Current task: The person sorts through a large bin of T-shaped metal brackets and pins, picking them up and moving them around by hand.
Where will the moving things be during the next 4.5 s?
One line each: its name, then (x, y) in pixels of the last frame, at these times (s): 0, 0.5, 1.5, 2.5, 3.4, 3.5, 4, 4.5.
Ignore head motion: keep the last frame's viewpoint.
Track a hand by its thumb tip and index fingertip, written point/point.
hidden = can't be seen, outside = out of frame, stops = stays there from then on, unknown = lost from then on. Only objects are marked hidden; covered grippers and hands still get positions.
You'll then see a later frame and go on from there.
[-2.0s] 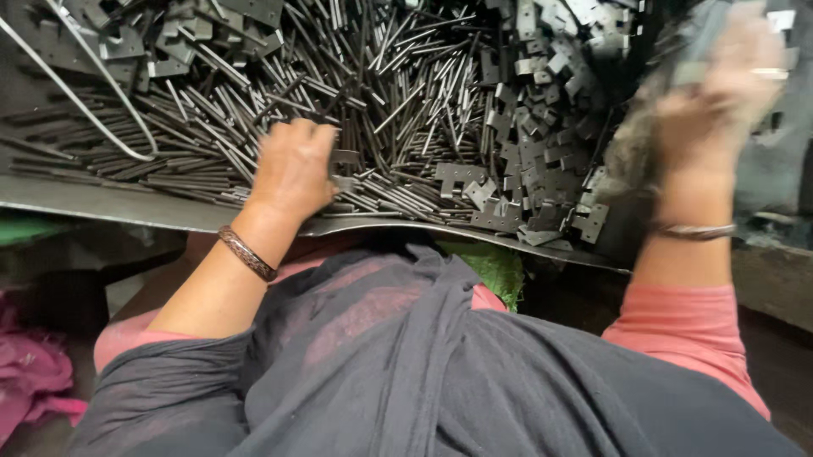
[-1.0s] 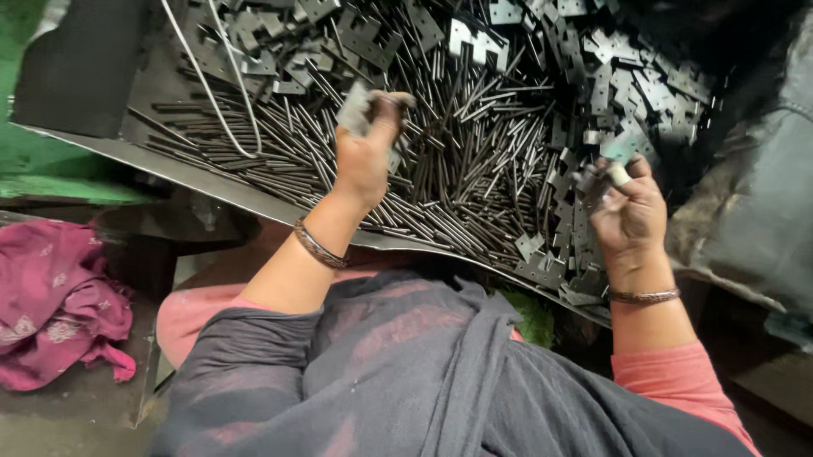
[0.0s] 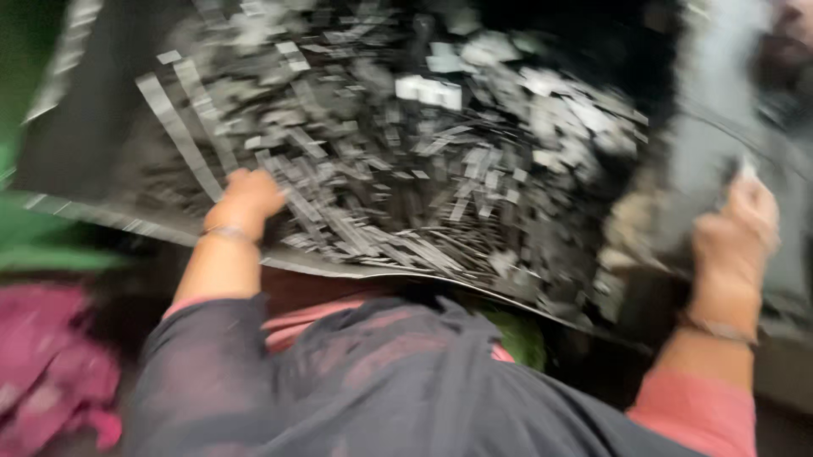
U-shaped metal wire tool: (191, 140) (198, 126) (309, 189) (255, 60) (309, 138) (255, 129) (280, 158) (480, 174)
left hand: (284, 193)/(268, 184) (255, 160)/(236, 149) (316, 212)/(334, 220) (235, 192)/(207, 171) (207, 177)/(200, 143) (210, 180)/(200, 149) (212, 174)/(196, 142) (313, 193)/(292, 144)
right hand: (724, 210)/(744, 170) (535, 203)/(530, 176) (332, 177)/(298, 174) (324, 88)/(305, 32) (380, 189)/(382, 123) (328, 169)/(322, 101) (367, 184)/(341, 124) (486, 228)/(510, 173)

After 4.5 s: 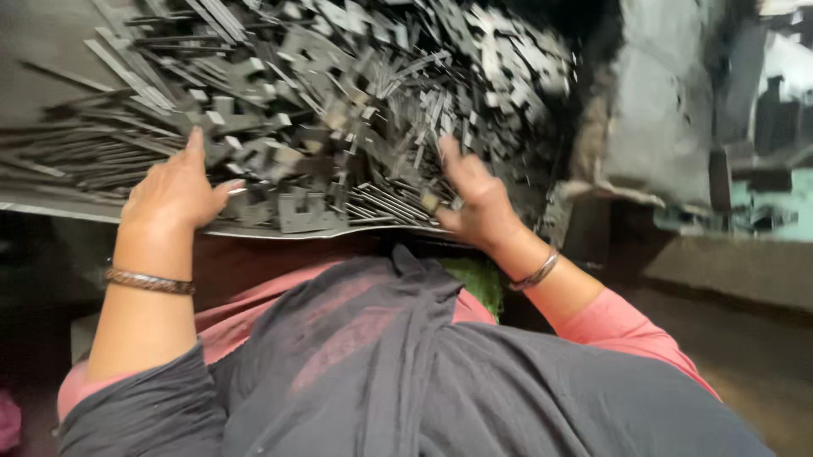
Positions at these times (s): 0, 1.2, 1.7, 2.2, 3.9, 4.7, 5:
U-shaped metal wire tool: (428, 142) (492, 187) (275, 84) (67, 141) stops
notched metal bracket: (309, 212) (309, 212) (322, 215) (193, 139) (635, 121) hidden hidden
notched metal bracket: hidden (242, 147) (242, 147) (242, 147) (242, 147) (267, 168) (139, 158)
notched metal bracket: hidden hidden hidden hidden hidden (455, 156) (486, 120)
left hand: (234, 186)/(191, 129) (275, 205)/(251, 182) (294, 221)/(307, 202) (211, 117)/(208, 95) (344, 189)/(356, 181) (252, 178)/(250, 171) (146, 124)/(157, 115)
right hand: (437, 196)/(455, 133) (511, 241)/(525, 197) (340, 158)/(342, 106) (405, 185)/(389, 142) (639, 128)/(648, 96) (475, 156)/(479, 143) (493, 104)/(488, 90)

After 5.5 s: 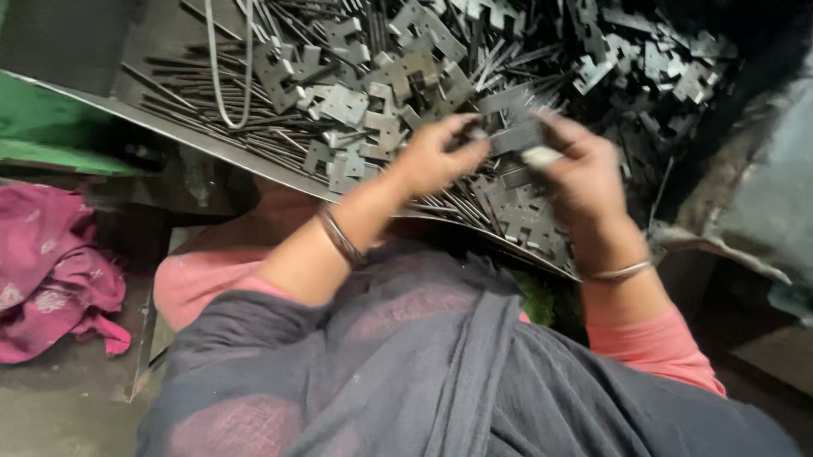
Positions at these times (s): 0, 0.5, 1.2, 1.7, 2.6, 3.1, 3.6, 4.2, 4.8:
notched metal bracket: (506, 133) (796, 139) hidden hidden hidden hidden hidden hidden hidden
notched metal bracket: (521, 117) (804, 127) hidden hidden hidden hidden hidden hidden hidden
notched metal bracket: (338, 104) (338, 104) (370, 120) (367, 138) (332, 137) (433, 186) outside hidden hidden
notched metal bracket: hidden hidden (548, 186) (525, 179) (520, 172) (451, 204) outside hidden hidden
notched metal bracket: hidden hidden hidden hidden hidden hidden hidden (538, 158) (546, 172)
steel pin: hidden hidden hidden hidden hidden hidden hidden (391, 162) (420, 171)
left hand: (484, 144)/(481, 115) (423, 122)/(414, 98) (364, 122)/(366, 116) (367, 137)/(371, 131) (353, 111)/(364, 107) (450, 162)/(463, 152) (366, 182)/(337, 160) (367, 153)/(364, 141) (419, 100)/(421, 52)
right hand: (531, 156)/(534, 113) (777, 155)/outside (563, 190)/(561, 170) (534, 195)/(537, 177) (524, 180)/(525, 162) (453, 205)/(441, 146) outside (523, 176)/(534, 152) (558, 177)/(548, 160)

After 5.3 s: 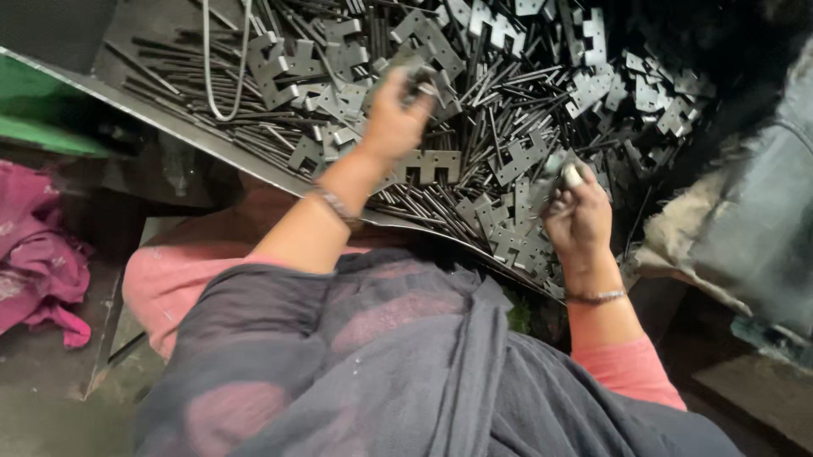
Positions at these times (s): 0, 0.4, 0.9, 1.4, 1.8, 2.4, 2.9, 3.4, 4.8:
notched metal bracket: (409, 76) (433, 168) (557, 177) hidden hidden hidden hidden hidden hidden
notched metal bracket: (554, 178) (490, 165) (577, 176) hidden hidden hidden hidden hidden hidden
notched metal bracket: hidden hidden hidden hidden (329, 108) (387, 130) (441, 145) hidden (803, 211)
notched metal bracket: hidden hidden hidden hidden (558, 174) (595, 164) (452, 155) hidden outside
steel pin: hidden hidden hidden (424, 169) hidden hidden hidden hidden (799, 199)
left hand: (427, 94)/(428, 69) (438, 149)/(461, 141) (386, 188)/(402, 156) (400, 142)/(412, 134) (322, 72)/(346, 61) (396, 135)/(385, 137) (428, 130)/(462, 134) (406, 156)/(415, 104) (454, 124)/(452, 124)
right hand: (564, 171)/(559, 161) (491, 197)/(507, 147) (588, 202)/(593, 167) unknown

